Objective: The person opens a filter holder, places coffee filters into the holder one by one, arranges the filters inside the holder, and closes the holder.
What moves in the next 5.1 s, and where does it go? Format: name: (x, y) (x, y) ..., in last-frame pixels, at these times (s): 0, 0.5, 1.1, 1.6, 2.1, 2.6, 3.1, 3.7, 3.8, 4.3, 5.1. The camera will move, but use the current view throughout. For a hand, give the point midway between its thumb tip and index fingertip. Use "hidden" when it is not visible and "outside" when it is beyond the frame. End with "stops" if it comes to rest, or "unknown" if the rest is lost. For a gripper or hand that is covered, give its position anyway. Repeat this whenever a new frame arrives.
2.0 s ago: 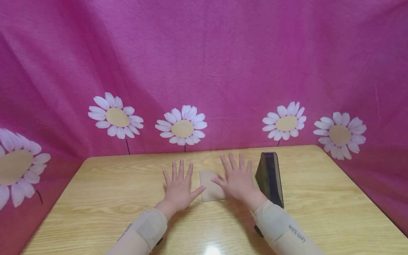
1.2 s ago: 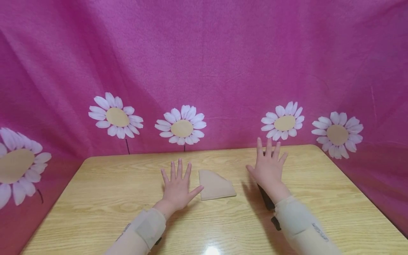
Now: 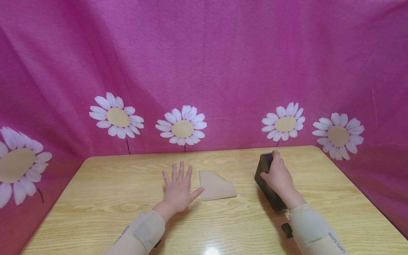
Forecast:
black filter holder with translucent hinged lid: (269, 183) (267, 186) (259, 194) (253, 197) (240, 200) (234, 201) (231, 201) (228, 201) (226, 201) (221, 201) (208, 199)
left hand: (201, 174) (206, 177) (218, 182) (224, 184) (227, 187) (226, 191) (222, 192) (217, 192) (217, 193) (212, 192) (197, 190)
right hand: (268, 161) (264, 170) (256, 181) (248, 188) (235, 193) (230, 195) (223, 193) (223, 190) (224, 189) (229, 187) (231, 184)

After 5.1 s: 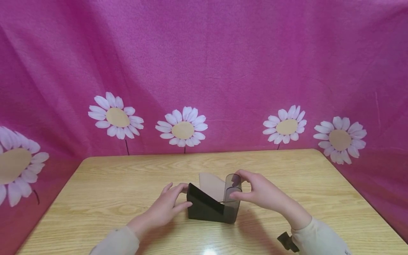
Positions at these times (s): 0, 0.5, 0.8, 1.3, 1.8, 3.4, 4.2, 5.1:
black filter holder with translucent hinged lid: (212, 206) (205, 205) (201, 204) (197, 203) (194, 202) (188, 199) (191, 195) (193, 194)
brown paper coffee filter: (213, 186) (213, 186) (213, 186) (213, 186) (213, 186) (214, 185) (253, 188) (259, 186)
left hand: (197, 192) (192, 192) (187, 190) (187, 192) (186, 195) (180, 193) (184, 189) (186, 187)
right hand: (232, 188) (233, 187) (232, 186) (231, 187) (231, 187) (220, 189) (257, 185) (263, 180)

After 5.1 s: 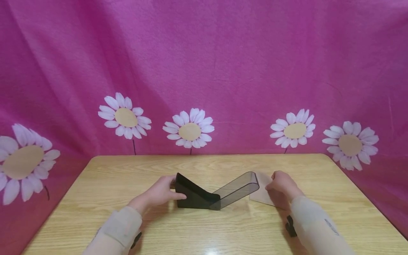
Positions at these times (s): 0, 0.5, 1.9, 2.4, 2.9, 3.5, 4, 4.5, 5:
brown paper coffee filter: (266, 190) (267, 188) (273, 147) (252, 144) (231, 151) (216, 165) (210, 171) (207, 176) (203, 181)
right hand: (270, 184) (274, 182) (283, 144) (262, 140) (241, 146) (224, 158) (217, 164) (213, 168) (209, 173)

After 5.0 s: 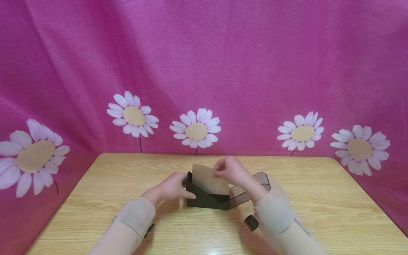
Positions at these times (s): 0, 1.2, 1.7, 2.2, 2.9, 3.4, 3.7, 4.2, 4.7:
brown paper coffee filter: (275, 195) (275, 195) (275, 195) (276, 194) (278, 188) (281, 185) (285, 183) (290, 172) (289, 160)
right hand: (215, 173) (211, 181) (250, 152) (277, 187) (282, 186) (286, 181) (290, 177) (296, 165) (294, 153)

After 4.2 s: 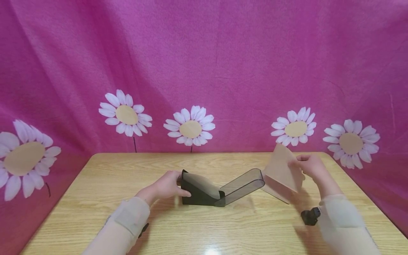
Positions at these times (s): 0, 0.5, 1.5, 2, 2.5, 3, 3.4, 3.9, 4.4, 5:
brown paper coffee filter: (283, 168) (282, 156) (257, 144) (236, 150) (222, 158) (214, 166) (211, 170) (208, 176) (205, 179) (202, 183)
right hand: (290, 161) (287, 149) (265, 140) (244, 145) (230, 152) (221, 159) (217, 162) (214, 167) (211, 171) (208, 177)

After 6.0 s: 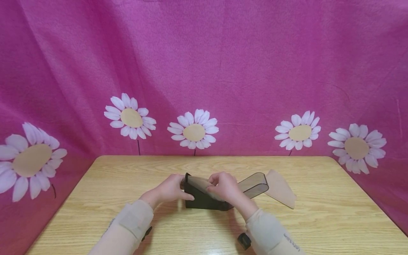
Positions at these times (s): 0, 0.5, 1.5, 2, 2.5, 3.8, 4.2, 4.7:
brown paper coffee filter: (280, 188) (280, 188) (278, 187) hidden hidden (266, 151) (260, 151) (243, 156)
right hand: (210, 184) (256, 149) (283, 186) unknown

